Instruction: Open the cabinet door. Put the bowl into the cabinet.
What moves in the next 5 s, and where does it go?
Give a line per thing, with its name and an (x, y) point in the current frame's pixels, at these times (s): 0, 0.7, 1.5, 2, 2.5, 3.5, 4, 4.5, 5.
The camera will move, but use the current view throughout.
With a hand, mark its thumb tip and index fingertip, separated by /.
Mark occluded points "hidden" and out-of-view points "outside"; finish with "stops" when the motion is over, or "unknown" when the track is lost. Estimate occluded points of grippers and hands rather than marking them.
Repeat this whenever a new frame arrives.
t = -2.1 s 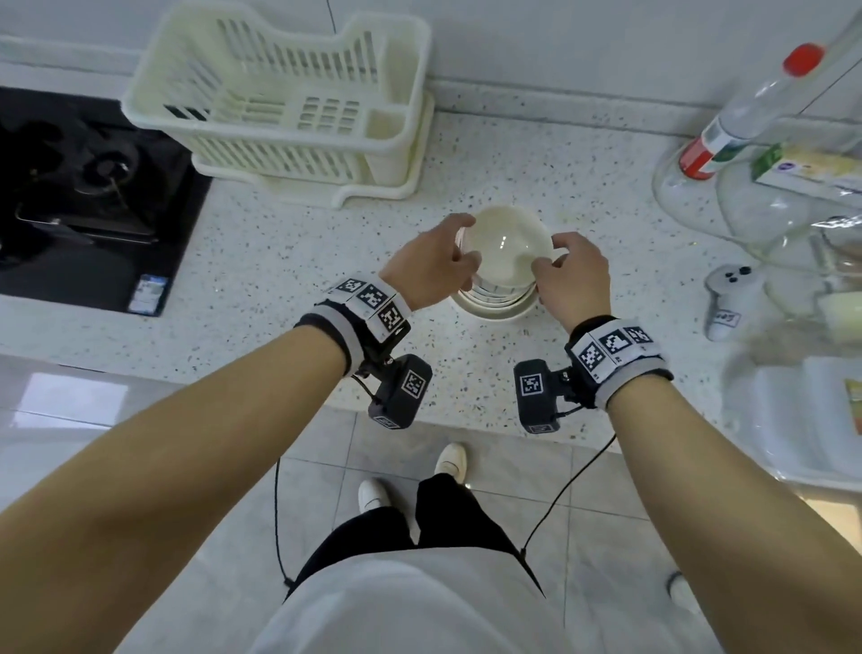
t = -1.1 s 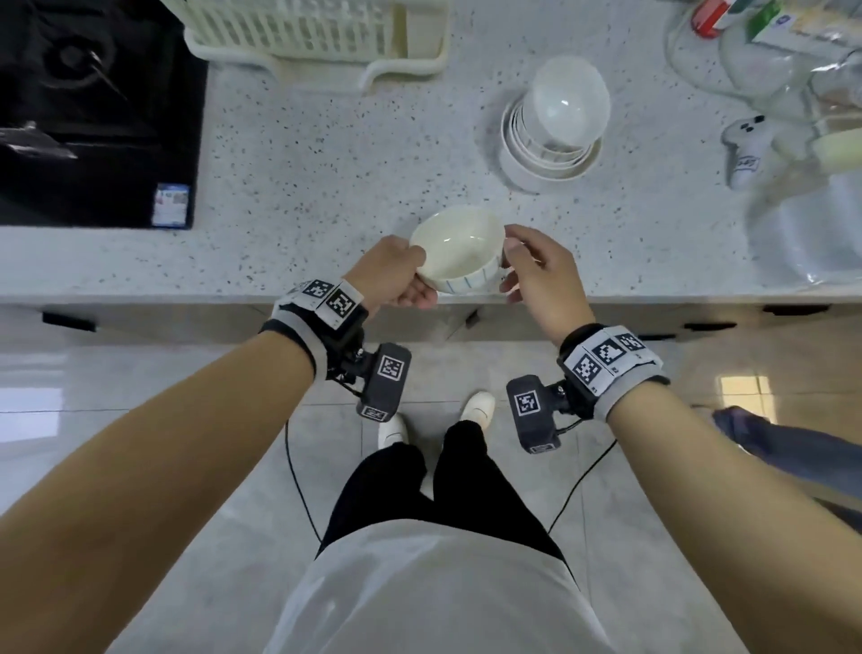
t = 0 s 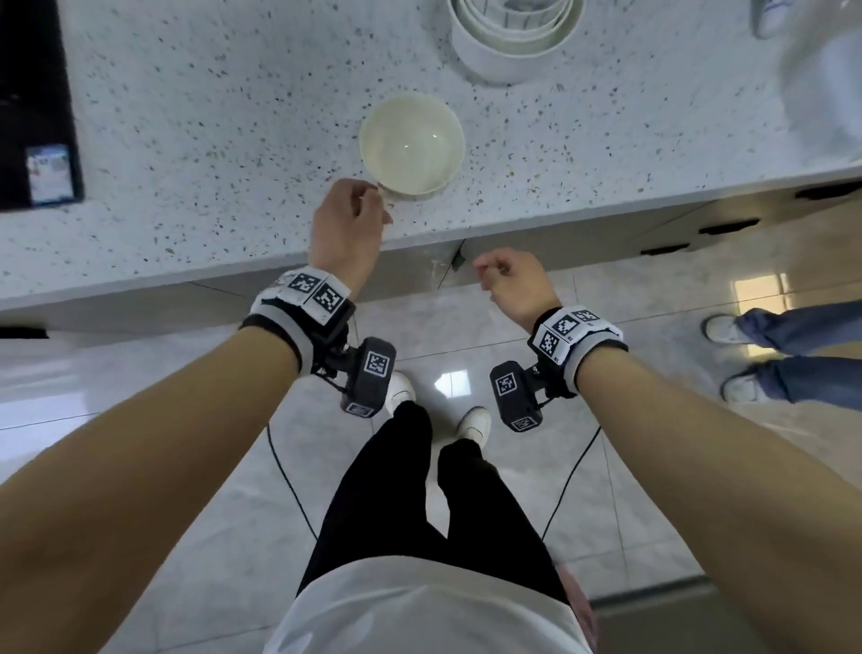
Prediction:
cream striped bowl: (412, 144) (412, 144) (412, 144) (412, 144) (412, 144) (618, 283) (592, 253) (581, 202) (586, 205)
gray cabinet door: (566, 245) (541, 262) (650, 350) (677, 322) (708, 271) stops
left hand: (372, 194)/(375, 194) (390, 293)/(400, 235) (593, 464)/(631, 434) (569, 399)/(600, 373) (455, 223)/(464, 190) (578, 292)/(584, 278) (569, 262)/(562, 243) (565, 208)/(544, 195) (566, 244)/(563, 232)
right hand: (485, 269)/(472, 266) (458, 284)/(461, 275) (656, 439)/(649, 422) (732, 446)/(751, 448) (560, 232)/(543, 221) (654, 308)/(648, 284) (610, 268)/(613, 255) (593, 215)/(595, 213) (605, 234)/(603, 231)

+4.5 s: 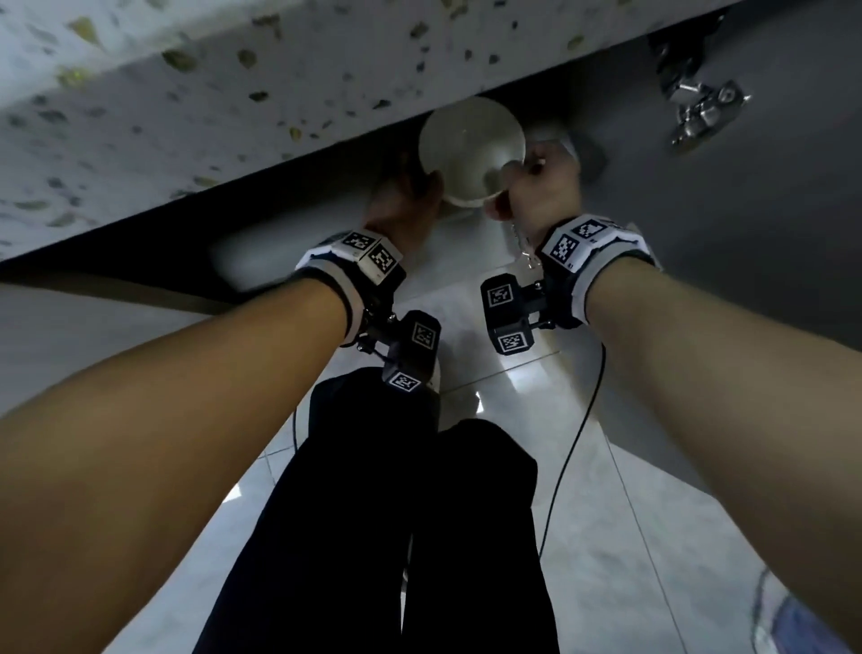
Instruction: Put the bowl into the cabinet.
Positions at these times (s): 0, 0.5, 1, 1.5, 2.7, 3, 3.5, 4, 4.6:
white bowl with label: hidden hidden hidden hidden hidden hidden (458, 587) (350, 256) (339, 193)
left hand: (443, 170)/(411, 156) (439, 245)/(437, 219) unknown
right hand: (503, 174)/(508, 169) (517, 207)/(508, 201) unknown

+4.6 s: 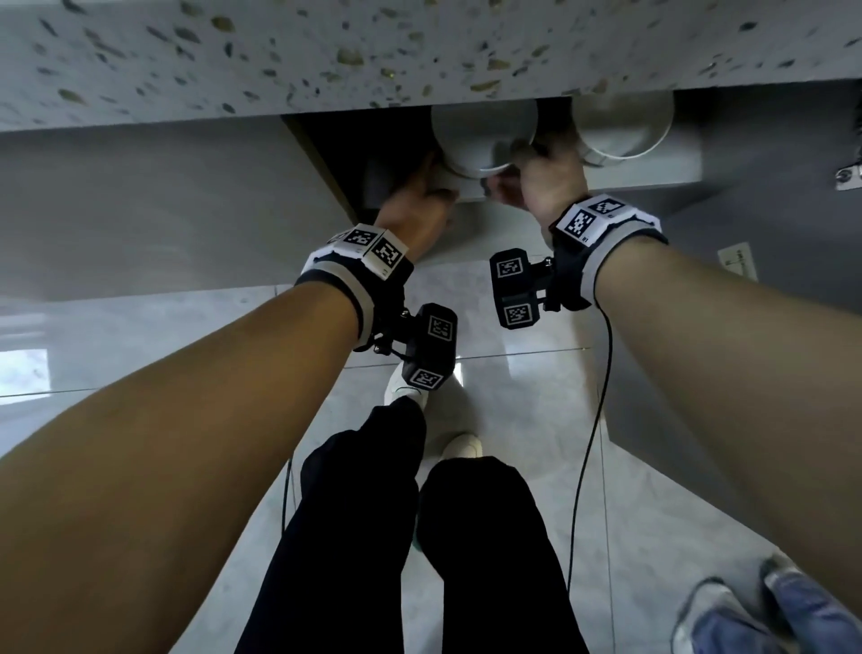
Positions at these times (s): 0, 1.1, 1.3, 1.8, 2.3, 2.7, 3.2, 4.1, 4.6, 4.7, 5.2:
white bowl with label: (483, 136) hidden hidden hidden hidden hidden (516, 129) stops
cream striped bowl: hidden hidden hidden hidden hidden hidden (749, 361) (637, 99) (638, 106) (645, 107) (660, 126)

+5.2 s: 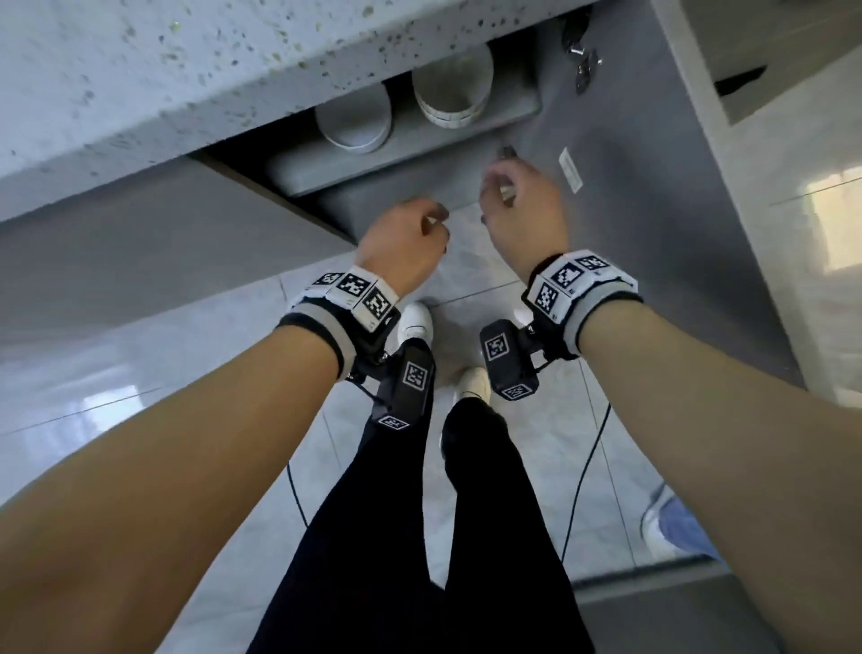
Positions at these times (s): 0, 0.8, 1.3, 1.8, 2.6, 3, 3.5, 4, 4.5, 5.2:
small white bowl: outside outside outside outside outside (438, 236) (374, 192) (357, 121) (358, 124) (316, 127)
left hand: (436, 228)/(450, 221) outside outside outside outside (335, 262)/(386, 269) (327, 213)/(324, 194) (323, 130)/(334, 139) (330, 134)/(335, 142) (290, 227)/(289, 162)
right hand: (486, 183)/(478, 182) outside outside outside outside (518, 180)/(478, 168) (412, 198)/(394, 174) (376, 126)/(387, 132) (384, 120)/(393, 119) (427, 196)/(410, 162)

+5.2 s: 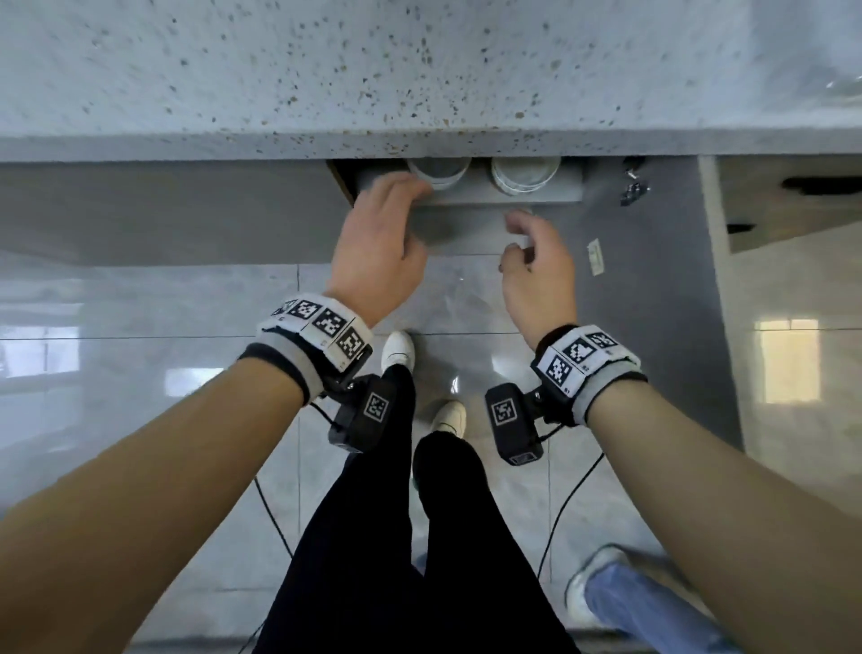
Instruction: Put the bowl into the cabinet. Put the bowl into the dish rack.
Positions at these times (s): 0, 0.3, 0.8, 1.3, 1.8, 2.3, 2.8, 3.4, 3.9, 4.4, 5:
left hand: (408, 240)/(420, 192) (380, 205)/(386, 132) outside outside outside outside outside outside outside outside outside
right hand: (513, 249)/(505, 219) (662, 264)/(653, 233) outside outside outside outside outside outside unknown

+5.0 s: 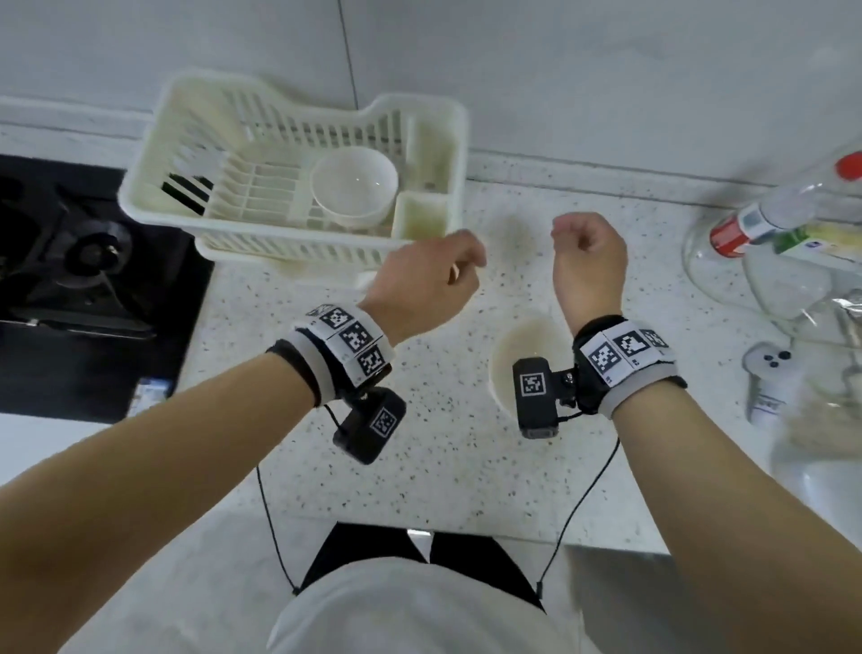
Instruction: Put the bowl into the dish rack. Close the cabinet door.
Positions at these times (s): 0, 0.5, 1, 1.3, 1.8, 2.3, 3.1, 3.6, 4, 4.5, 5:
large white bowl: (525, 351) (547, 379) (452, 298) (298, 186) (245, 161) (245, 166) (264, 274) hidden hidden hidden hidden
gray cabinet door: (626, 600) (626, 600) (626, 600) (626, 600) (626, 600) (626, 600) (626, 600) (634, 538) (642, 542) (601, 554) (551, 500)
left hand: (475, 264)/(483, 261) (499, 389)/(502, 372) (381, 315)/(399, 337) (219, 218)/(244, 213) (221, 178)/(222, 175) (222, 193)/(221, 204) (528, 498)/(547, 469) (488, 586)/(496, 532) (477, 597)/(498, 532) (473, 590)/(497, 528) (471, 573)/(498, 528)
right hand: (567, 233)/(551, 223) (596, 403)/(585, 368) (511, 269)/(492, 260) (367, 151)/(353, 159) (319, 161)/(302, 154) (327, 194)/(299, 194) (642, 497)/(614, 483) outside outside outside (607, 587)/(604, 576)

